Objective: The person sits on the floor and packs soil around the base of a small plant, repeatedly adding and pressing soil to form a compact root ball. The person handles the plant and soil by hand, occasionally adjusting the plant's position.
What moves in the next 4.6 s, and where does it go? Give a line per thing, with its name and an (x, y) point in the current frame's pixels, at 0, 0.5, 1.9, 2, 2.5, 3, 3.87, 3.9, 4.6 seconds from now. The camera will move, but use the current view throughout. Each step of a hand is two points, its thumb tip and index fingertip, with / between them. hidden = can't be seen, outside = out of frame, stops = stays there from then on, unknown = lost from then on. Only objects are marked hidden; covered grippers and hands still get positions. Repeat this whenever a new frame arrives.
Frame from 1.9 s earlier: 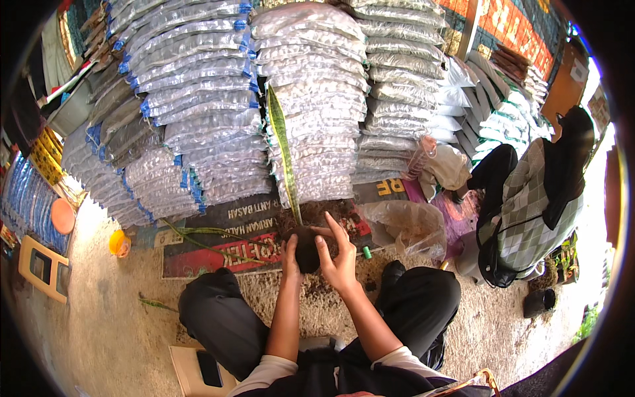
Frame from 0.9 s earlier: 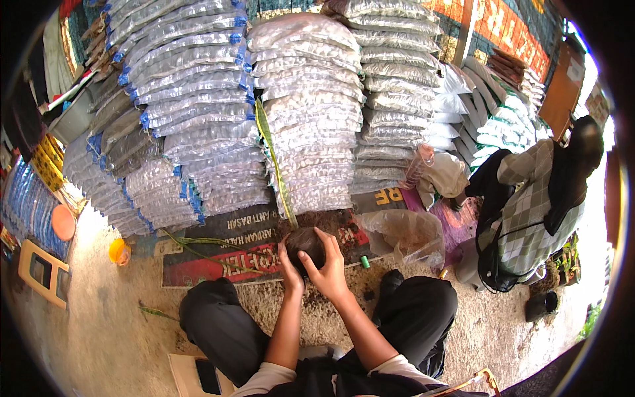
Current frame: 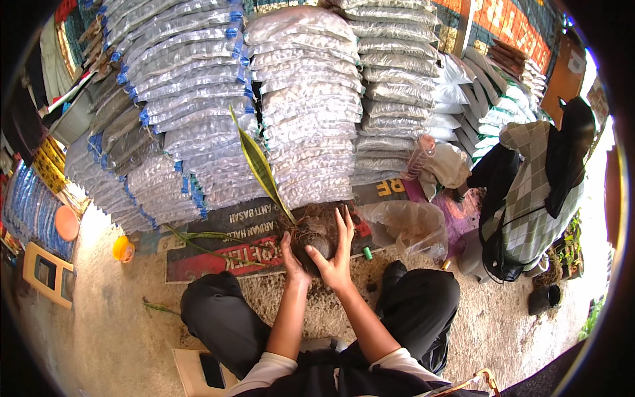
snake plant with soil root ball: (312, 238) (306, 243) (319, 241) (316, 243) (320, 244) (320, 243) (338, 236) (340, 236) (318, 241)
left hand: (280, 233)/(303, 220) (282, 232)/(303, 225) (289, 226)/(298, 215) (289, 225)/(300, 214) (298, 228)/(311, 217) (293, 229)/(314, 223) (316, 221)/(341, 213) (318, 222)/(341, 216) (297, 229)/(317, 222)
right hand: (306, 248)/(328, 215) (297, 253)/(310, 225) (318, 242)/(327, 218) (312, 248)/(322, 220) (320, 244)/(333, 217) (326, 234)/(340, 211) (337, 233)/(350, 218) (341, 232)/(354, 218) (317, 244)/(326, 218)

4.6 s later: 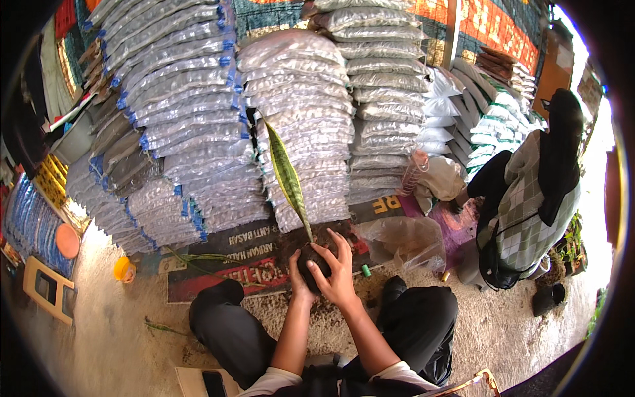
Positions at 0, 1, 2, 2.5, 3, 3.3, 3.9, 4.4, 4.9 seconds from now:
snake plant with soil root ball: (314, 261) (310, 265) (313, 269) (321, 270) (317, 276) (317, 265) (320, 270) stops
left hand: (293, 251)/(313, 243) (287, 255)/(305, 253) (290, 261)/(313, 259) (309, 264)/(315, 251) (302, 266)/(311, 262) (293, 260)/(307, 255) (302, 261)/(309, 255) (304, 260)/(308, 249) (304, 263)/(312, 254)
right hand: (312, 264)/(320, 239) (305, 276)/(316, 250) (306, 280)/(324, 253) (312, 277)/(326, 254) (311, 281)/(321, 260) (310, 275)/(326, 249) (314, 275)/(325, 254) (320, 267)/(330, 249) (315, 274)/(325, 253)

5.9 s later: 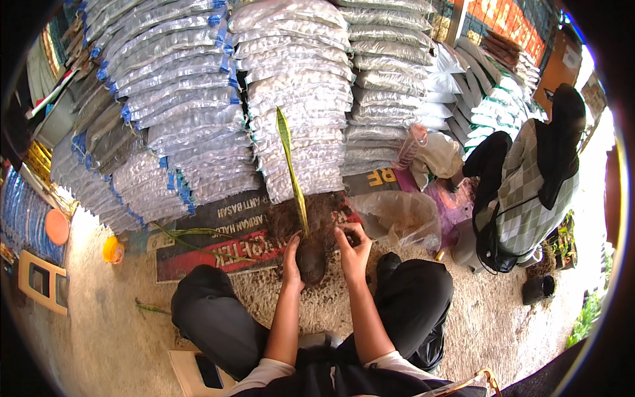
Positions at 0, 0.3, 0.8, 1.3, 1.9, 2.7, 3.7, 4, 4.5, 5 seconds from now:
snake plant with soil root ball: (311, 257) (303, 256) (309, 249) (306, 255) (306, 247) (304, 240) (301, 245) (313, 245) stops
left hand: (294, 238)/(301, 232) (283, 237)/(296, 233) (277, 234)/(290, 224) (286, 235)/(307, 229) (274, 233)/(298, 222) (278, 237)/(298, 228) (281, 236)/(297, 230) (292, 234)/(298, 221) (295, 237)/(302, 230) (295, 237)/(305, 223)
right hand: (337, 229)/(338, 227) (327, 228)/(330, 215) (303, 249)/(317, 223) (306, 258)/(320, 228) (298, 255)/(318, 224) (299, 251)/(317, 221) (296, 257)/(311, 227) (310, 249)/(321, 228) (304, 255)/(326, 227) (314, 245)/(323, 226)

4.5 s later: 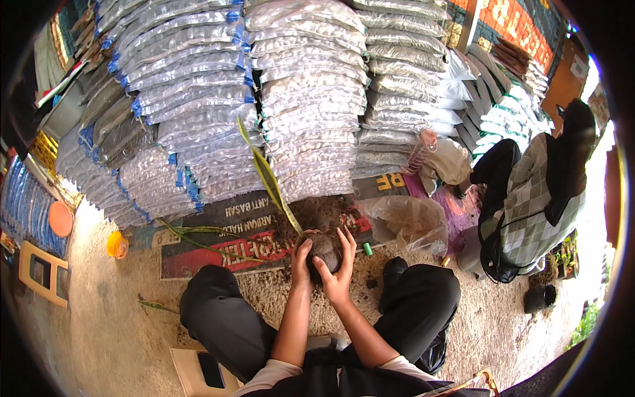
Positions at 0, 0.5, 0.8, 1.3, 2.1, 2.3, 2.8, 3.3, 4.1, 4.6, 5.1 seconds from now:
snake plant with soil root ball: (323, 251) (327, 250) (321, 254) (322, 256) (320, 258) (313, 256) (318, 256) (318, 251) (314, 258) (310, 255) (309, 263)
left hand: (305, 241)/(313, 233) (306, 240)/(316, 226) (297, 243)/(317, 234) (299, 244)/(318, 240) (298, 246)/(309, 238) (293, 242)/(306, 235) (296, 240)/(317, 233) (295, 242)/(310, 234) (297, 245)/(311, 238) (286, 244)/(308, 226) (293, 245)/(306, 241)
right hand: (314, 258)/(337, 231) (325, 249)/(334, 230) (317, 263)/(331, 232) (314, 264)/(328, 230) (313, 261)/(326, 238) (309, 258)/(323, 235) (312, 262)/(331, 231) (314, 256)/(328, 232) (315, 258)/(322, 238) (308, 265)/(323, 237) (352, 254)/(361, 218)

